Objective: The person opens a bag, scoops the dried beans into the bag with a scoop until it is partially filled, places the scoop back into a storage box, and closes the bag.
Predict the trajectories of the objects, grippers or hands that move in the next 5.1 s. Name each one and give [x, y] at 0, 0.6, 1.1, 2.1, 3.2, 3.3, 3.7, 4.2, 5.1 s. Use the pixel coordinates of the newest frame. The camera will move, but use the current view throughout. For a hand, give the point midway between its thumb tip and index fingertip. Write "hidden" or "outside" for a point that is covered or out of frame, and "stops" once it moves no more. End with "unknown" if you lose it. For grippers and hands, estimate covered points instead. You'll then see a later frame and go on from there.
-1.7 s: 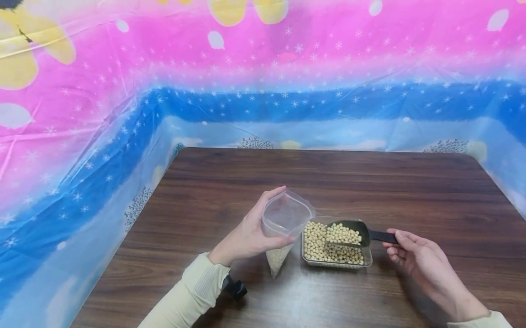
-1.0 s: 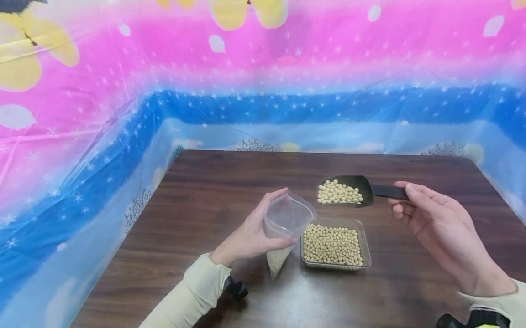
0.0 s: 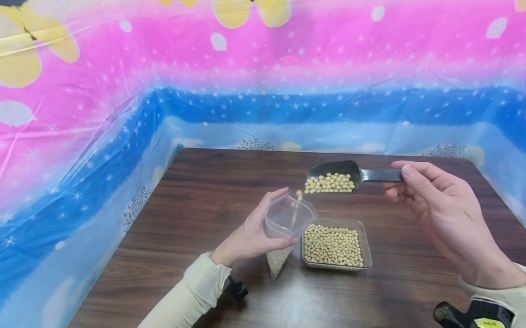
black plastic scoop: [348, 177] [346, 176] [338, 194] [356, 244] [361, 231] [366, 227] [370, 191] [347, 172] [344, 170]
right hand: [386, 170] [385, 169] [373, 185] [370, 231] [381, 229] [385, 225] [399, 191] [383, 168] [382, 163]

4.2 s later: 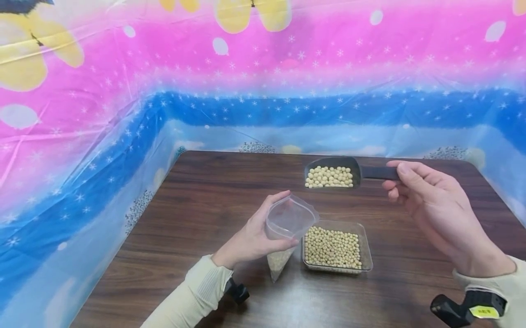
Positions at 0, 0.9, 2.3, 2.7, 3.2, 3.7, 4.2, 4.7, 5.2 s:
black plastic scoop: [347, 173] [343, 171] [367, 219] [362, 239] [343, 242] [348, 240] [367, 217] [359, 178] [342, 180]
right hand: [383, 169] [381, 164] [374, 206] [365, 221] [363, 232] [369, 233] [387, 214] [391, 177] [377, 174]

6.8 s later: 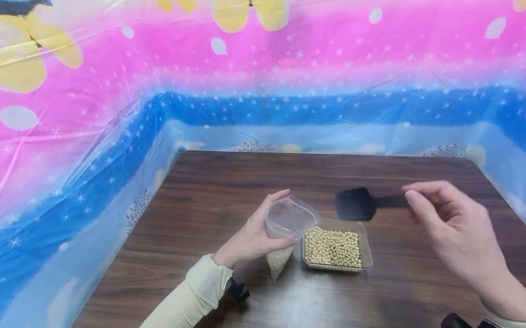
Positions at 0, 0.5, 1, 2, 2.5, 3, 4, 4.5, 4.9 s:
black plastic scoop: [367, 203] [366, 247] [349, 243] [354, 232] [369, 202] [345, 188] [336, 187] [331, 201] [362, 210]
right hand: [389, 194] [363, 229] [365, 228] [374, 229] [396, 203] [381, 188] [371, 184] [367, 192] [380, 203]

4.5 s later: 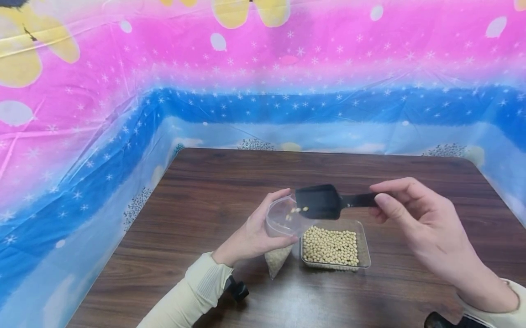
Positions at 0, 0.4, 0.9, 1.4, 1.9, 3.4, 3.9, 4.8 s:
black plastic scoop: [331, 201] [362, 210] [359, 242] [341, 241] [342, 241] [349, 180] [344, 177] [359, 193]
right hand: [368, 193] [380, 204] [361, 226] [358, 230] [361, 231] [390, 176] [386, 170] [385, 193]

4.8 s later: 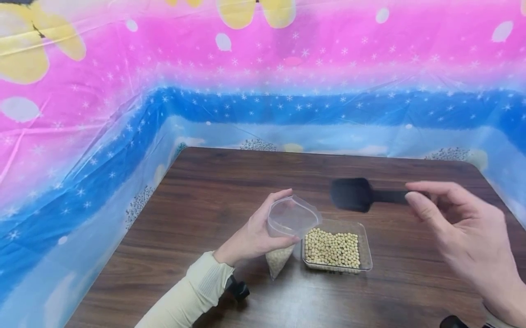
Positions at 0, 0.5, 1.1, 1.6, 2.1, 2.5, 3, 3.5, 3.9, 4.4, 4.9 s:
black plastic scoop: [363, 195] [364, 247] [347, 245] [339, 246] [351, 241] [369, 216] [362, 185] [347, 182] [347, 181] [338, 196] [360, 237]
right hand: [390, 195] [360, 230] [360, 232] [358, 237] [371, 237] [394, 215] [398, 184] [387, 177] [387, 175] [374, 188] [359, 222]

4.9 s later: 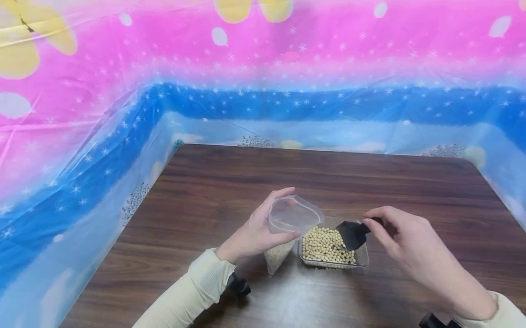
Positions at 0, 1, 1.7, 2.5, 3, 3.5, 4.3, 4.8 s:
black plastic scoop: [357, 233] [332, 236] [345, 232] [343, 198] [322, 200] [318, 202] [362, 236] [355, 242]
right hand: [355, 218] [348, 221] [363, 221] [370, 189] [351, 185] [344, 187] [355, 218] [356, 222]

